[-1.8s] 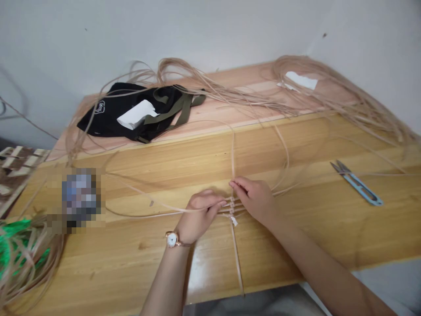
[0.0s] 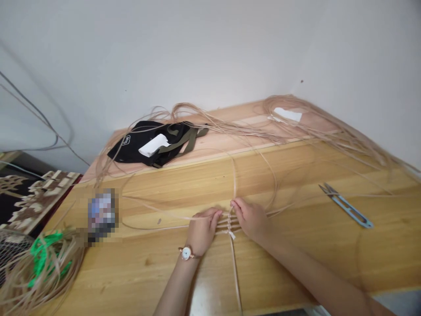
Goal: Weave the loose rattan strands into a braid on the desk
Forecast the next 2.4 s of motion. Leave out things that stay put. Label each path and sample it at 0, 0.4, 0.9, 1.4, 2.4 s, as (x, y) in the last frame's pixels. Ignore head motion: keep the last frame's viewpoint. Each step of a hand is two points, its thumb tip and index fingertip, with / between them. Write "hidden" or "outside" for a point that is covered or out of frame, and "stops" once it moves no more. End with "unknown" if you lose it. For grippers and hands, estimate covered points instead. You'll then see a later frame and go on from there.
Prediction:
left hand: (220, 212)/(223, 218) (221, 213)/(225, 224) (223, 214)/(227, 221) (226, 220)/(227, 233) (231, 236)/(238, 215)

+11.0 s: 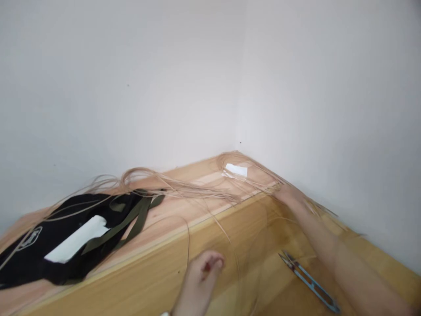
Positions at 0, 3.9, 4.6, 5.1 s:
long loose rattan strand: (271, 187) outside outside outside
right hand: (276, 189)/(280, 193) outside outside/(240, 290) outside

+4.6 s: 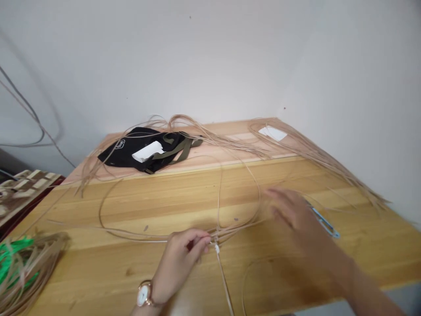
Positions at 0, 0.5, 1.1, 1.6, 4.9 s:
long loose rattan strand: (227, 229) (221, 207) (222, 224) (223, 222) (175, 196)
left hand: (210, 238)/(211, 243) (211, 209)/(210, 222) (223, 232)/(214, 235) (221, 226)/(217, 230) (164, 201)/(162, 208)
right hand: (275, 207)/(265, 194) (230, 210)/(225, 212) (231, 220)/(227, 223) (232, 211)/(229, 213) unknown

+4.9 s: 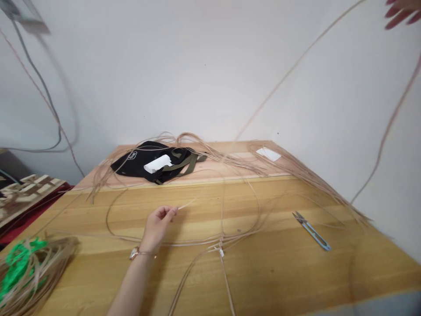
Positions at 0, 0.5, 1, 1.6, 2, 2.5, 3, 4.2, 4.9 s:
long loose rattan strand: (187, 205) (191, 219) (207, 232) (222, 220) (226, 225) (226, 231) (226, 230) hidden hidden
left hand: (179, 207)/(175, 215) (181, 218)/(177, 225) (196, 221)/(192, 230) (216, 218)/(217, 226) (221, 229)/(219, 236) (227, 247)/(225, 239) (225, 235)/(228, 237) (226, 232)/(225, 231) (227, 228)/(225, 232)

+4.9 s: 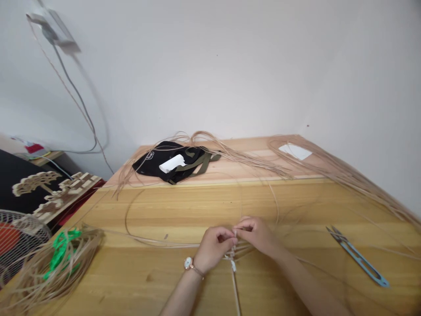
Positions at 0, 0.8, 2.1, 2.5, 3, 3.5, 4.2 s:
left hand: (239, 240)/(237, 243) (240, 241)/(238, 244) (240, 242)/(235, 225) (238, 238)/(235, 226) (239, 238)/(236, 227) (239, 236)/(240, 237) (237, 232)/(240, 232)
right hand: (234, 231)/(235, 237) (236, 228)/(242, 240) (236, 229)/(234, 233) (233, 232)/(237, 239) (232, 231)/(242, 242) (233, 229)/(241, 239) (232, 225)/(227, 223)

